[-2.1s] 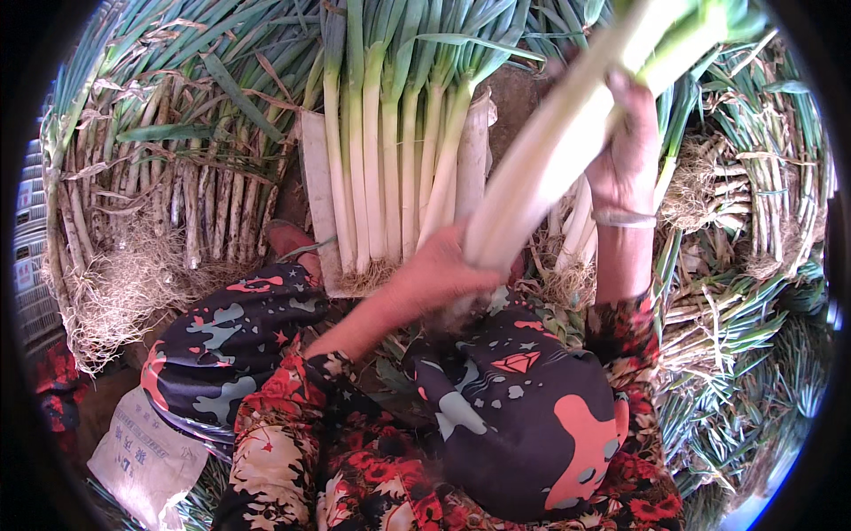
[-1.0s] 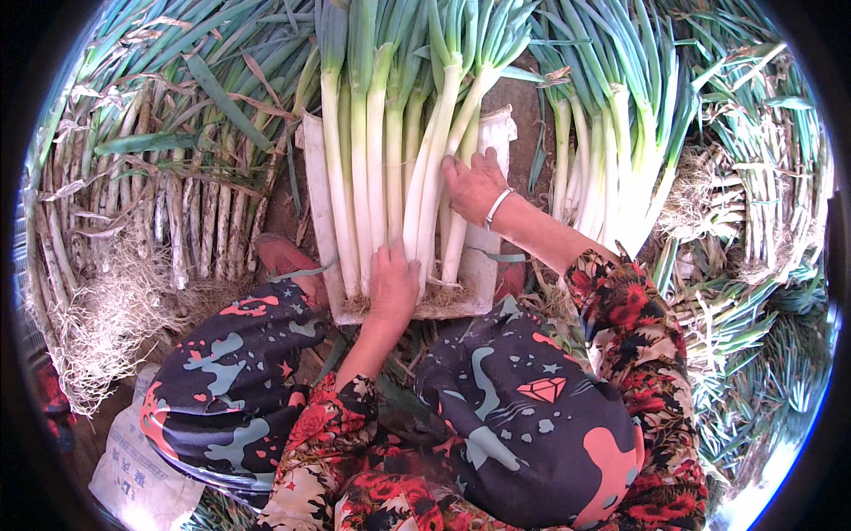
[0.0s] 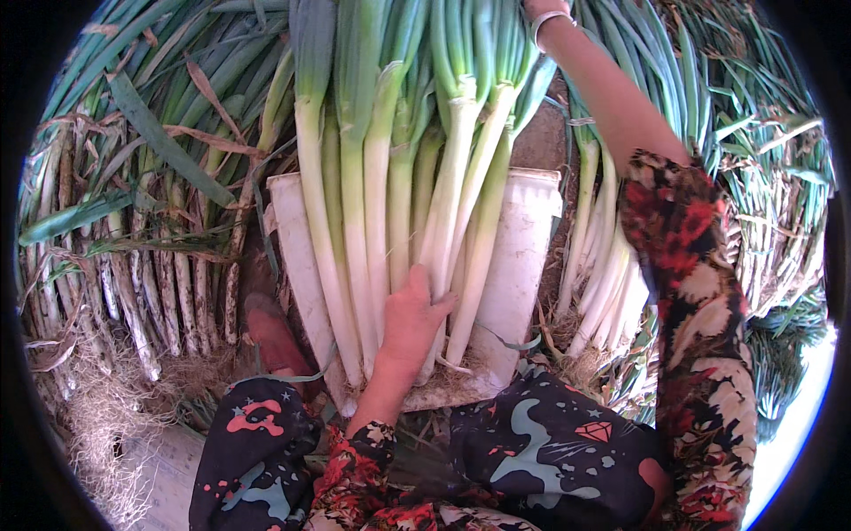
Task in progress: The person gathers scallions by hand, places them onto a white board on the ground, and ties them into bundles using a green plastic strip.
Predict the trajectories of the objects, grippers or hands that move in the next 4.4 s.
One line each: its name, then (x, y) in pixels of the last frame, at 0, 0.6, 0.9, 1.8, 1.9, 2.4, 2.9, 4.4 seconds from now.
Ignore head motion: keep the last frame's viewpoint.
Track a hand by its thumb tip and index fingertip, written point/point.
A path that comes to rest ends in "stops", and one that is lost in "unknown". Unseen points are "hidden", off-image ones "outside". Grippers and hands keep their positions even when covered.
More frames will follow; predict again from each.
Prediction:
bunch of peeled scallions: (455, 186) (448, 187) (438, 201) (453, 214) stops
bunch of peeled scallions: hidden hidden hidden (608, 245) (605, 258) (619, 223) (449, 227) (522, 245)
left hand: (453, 298)/(426, 287) (450, 301)/(422, 288) (443, 300)/(412, 288) (585, 279)/(565, 268) (649, 269)/(635, 265) unknown
right hand: (518, 8)/(521, 5) outside/(499, 6) (520, 42)/(543, 15) (613, 335)/(620, 307) (612, 371)/(611, 339) (589, 359)/(603, 297) (458, 338)/(467, 323) (550, 123)/(587, 84)

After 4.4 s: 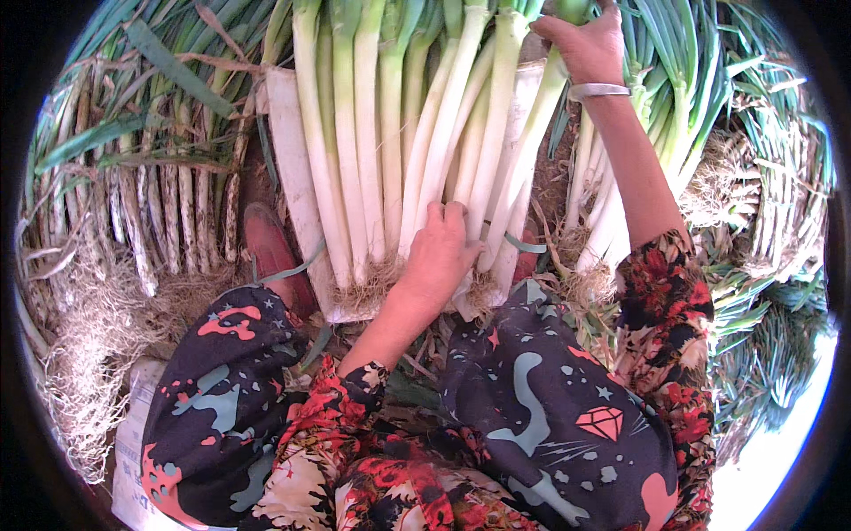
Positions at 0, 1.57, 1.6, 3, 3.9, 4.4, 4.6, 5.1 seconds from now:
bunch of peeled scallions: (440, 126) (425, 119) (419, 122) (432, 111) stops
bunch of peeled scallions: (525, 146) (561, 132) (557, 135) (508, 157) (526, 144) stops
peeled scallion: hidden hidden hidden hidden hidden (660, 177) (686, 169) (479, 124)
left hand: (479, 247)/(460, 214) (447, 81)/(422, 22) (443, 79)/(416, 22) (475, 198)/(475, 190) (468, 216)/(451, 191) (476, 227)/(479, 182) (483, 230)/(484, 186) (453, 198)/(454, 190)
right hand: (544, 20)/outside (590, 45)/(608, 19) (591, 44)/(608, 17) (513, 29)/(542, 17) (512, 67)/(539, 27) (647, 161)/(668, 169) (678, 151)/(673, 159) (467, 117)/(477, 134)

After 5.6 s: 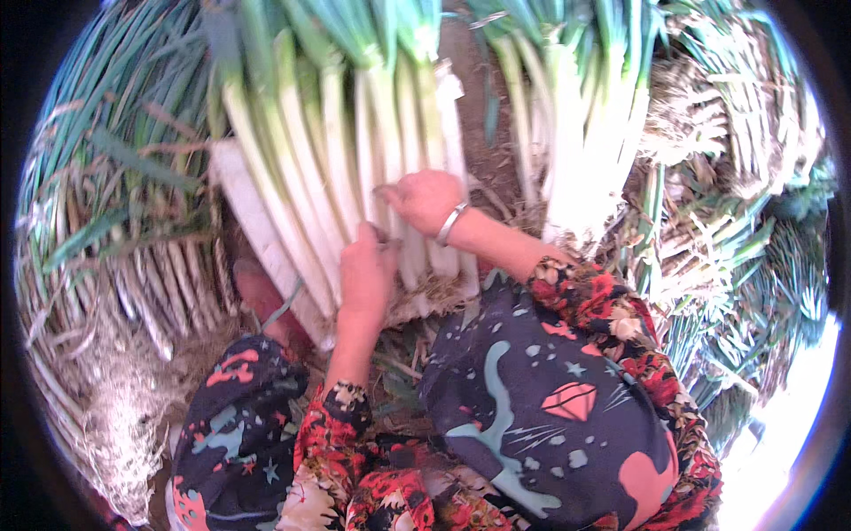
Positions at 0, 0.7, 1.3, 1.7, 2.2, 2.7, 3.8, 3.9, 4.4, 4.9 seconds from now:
peeled scallion: (391, 173) (404, 139) (404, 139) (404, 139) (404, 139) (404, 139) hidden hidden hidden hidden
bunch of peeled scallions: hidden (598, 159) (596, 148) (604, 149) (594, 156) (562, 170) (359, 178) (360, 177) (355, 197) (354, 174)
left hand: (393, 241)/(378, 238) (386, 203)/(376, 210) (389, 202)/(376, 210) (489, 188)/(474, 184) (620, 200)/(569, 151) (546, 287)/(506, 197) (304, 255)/(305, 251) (307, 256)/(302, 252) (334, 164)/(284, 139) (328, 168)/(281, 139)
right hand: (377, 195)/(398, 204) (626, 136)/(628, 143) (582, 126)/(612, 124) (599, 126)/(600, 128) (597, 114)/(588, 112) (582, 139)/(548, 98) (315, 159)/(329, 139) (322, 168)/(338, 146) (332, 151)/(349, 142) (343, 283)/(367, 276)

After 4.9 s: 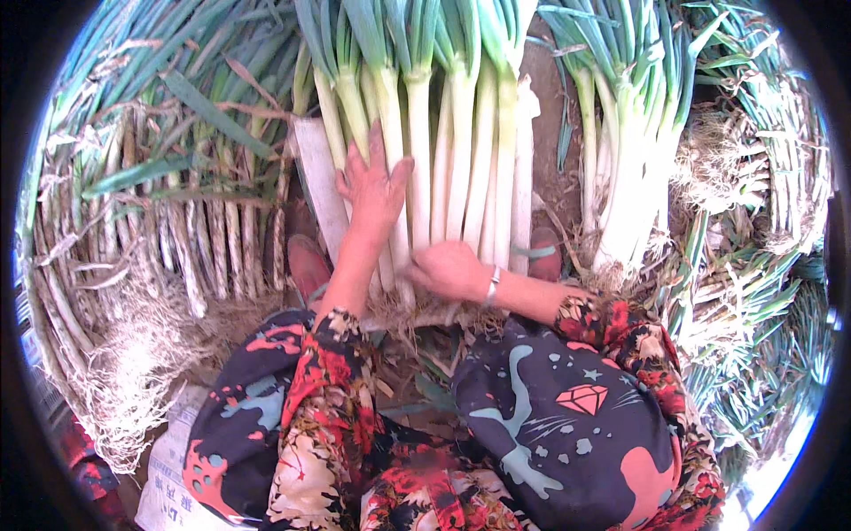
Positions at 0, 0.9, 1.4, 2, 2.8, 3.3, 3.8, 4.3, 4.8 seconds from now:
bunch of peeled scallions: hidden (629, 184) (639, 127) (437, 163) (449, 176) stops
bunch of peeled scallions: hidden hidden hidden (642, 150) (638, 158) (649, 173) (486, 185) (481, 187) (489, 200)
left hand: (415, 162)/(373, 125) (425, 132)/(434, 96) (416, 151)/(433, 107) (465, 138)/(492, 101) (450, 131)/(471, 97) (446, 128)/(460, 97) (497, 109)/(516, 81) (490, 110)/(518, 76) (494, 108)/(522, 77)
right hand: (406, 273)/(429, 272) (599, 176)/(635, 161) (613, 81)/(611, 67) (411, 171)/(448, 150) (605, 138)/(649, 146) (643, 127)/(632, 119) (458, 182)/(489, 173) (491, 237)/(503, 235) (508, 244)/(515, 247)

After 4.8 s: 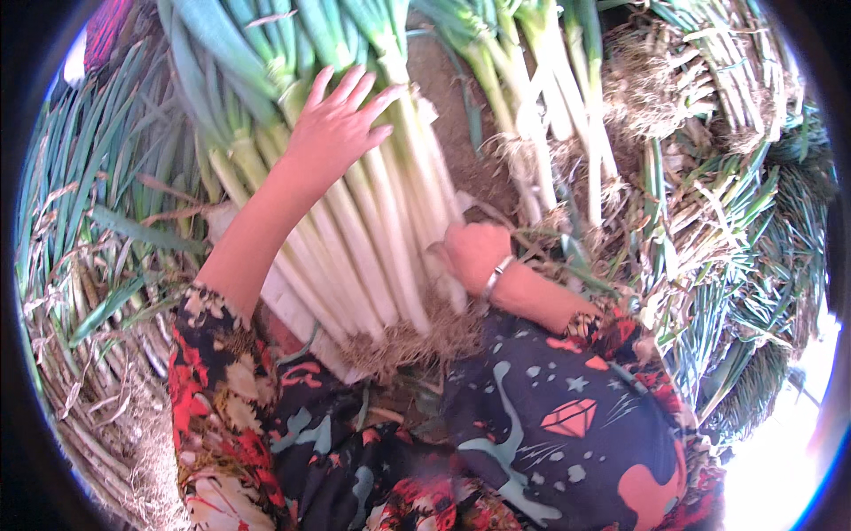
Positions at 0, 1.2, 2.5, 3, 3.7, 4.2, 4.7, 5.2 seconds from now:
peeled scallion: (532, 126) (532, 126) (532, 126) (520, 125) (581, 109) (398, 183) (388, 187) (388, 187)
pair of peeled scallions: hidden hidden hidden hidden hidden (580, 122) (580, 122) (592, 139)
left hand: (384, 126)/(400, 83) (383, 127)/(388, 85) (354, 131)/(359, 105) (369, 129)/(372, 100) (364, 123)/(365, 98) (356, 123)/(364, 106) (391, 148)/(386, 106) (387, 148)/(394, 109)
right hand: (449, 253)/(458, 253) (411, 237)/(433, 238) (558, 139)/(543, 161) (518, 140)/(542, 125) (594, 43)/(560, 46) (400, 226)/(406, 228) (433, 191)/(434, 184) (592, 154)/(607, 149)

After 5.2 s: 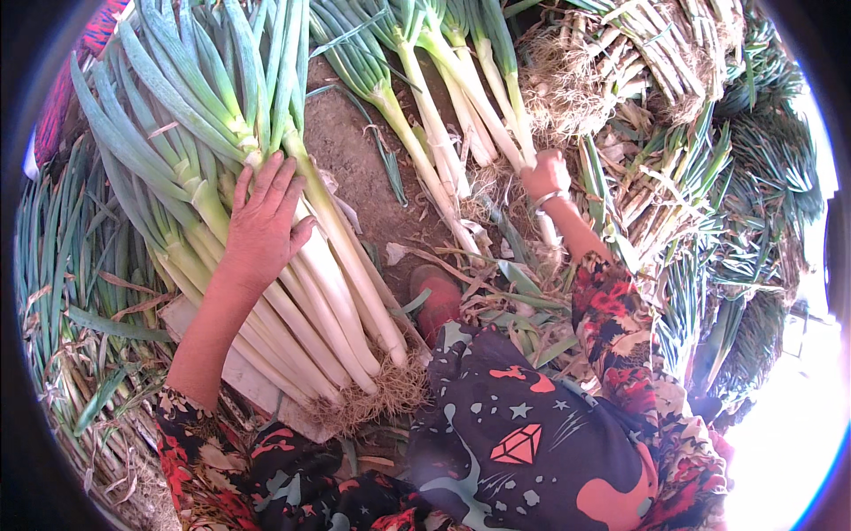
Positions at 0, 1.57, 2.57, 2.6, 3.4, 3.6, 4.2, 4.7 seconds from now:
pair of peeled scallions: (521, 153) (197, 255) (257, 333) (259, 333) (242, 319) stops
peeled scallion: hidden hidden (310, 260) (310, 260) (310, 260) (310, 260) (304, 283) (314, 300)
left hand: (303, 221)/(301, 181) outside (221, 234)/(205, 224) (221, 234)/(207, 225) (234, 201)/(164, 168) (231, 204)/(162, 173) (221, 205)/(164, 181) (222, 209)/(167, 185)
right hand: (526, 167)/(540, 158) (303, 354)/(297, 280) (307, 363)/(328, 344) (307, 364)/(328, 345) (308, 281)/(314, 266) (327, 167)/(340, 147) (246, 225)/(263, 198) (260, 271)/(280, 246)

